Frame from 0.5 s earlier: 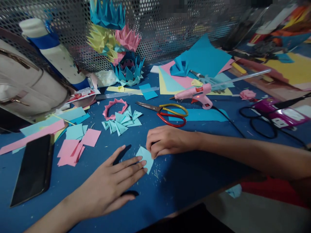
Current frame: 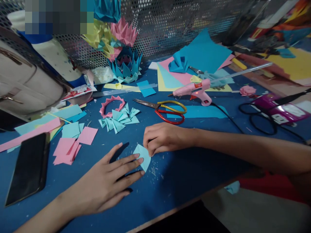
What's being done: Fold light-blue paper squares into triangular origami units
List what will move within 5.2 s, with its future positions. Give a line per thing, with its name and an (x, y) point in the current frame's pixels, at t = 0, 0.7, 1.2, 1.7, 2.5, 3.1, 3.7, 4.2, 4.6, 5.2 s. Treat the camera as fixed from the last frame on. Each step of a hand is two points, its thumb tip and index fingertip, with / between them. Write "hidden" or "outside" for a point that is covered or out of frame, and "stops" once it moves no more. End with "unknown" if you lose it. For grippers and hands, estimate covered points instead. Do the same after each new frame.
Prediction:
left hand: (128, 187)/(144, 173) (130, 189)/(145, 173) (133, 195)/(143, 172) (134, 193)/(145, 173) (137, 197)/(147, 169) (136, 194)/(146, 168) (133, 190)/(145, 168) (137, 155)/(139, 152) (139, 159)/(136, 163) (134, 164)/(135, 169)
right hand: (150, 155)/(152, 156) (148, 153)/(149, 153) (139, 151)/(142, 151) (140, 156)/(143, 152) (139, 152)/(144, 151) (138, 152)/(144, 151) (139, 153)/(143, 151) (149, 158)/(147, 158) (156, 174)/(150, 170) (158, 172)/(148, 169)

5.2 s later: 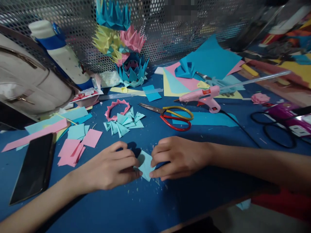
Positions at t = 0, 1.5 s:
left hand: (138, 171)/(138, 176) (141, 166)/(144, 172)

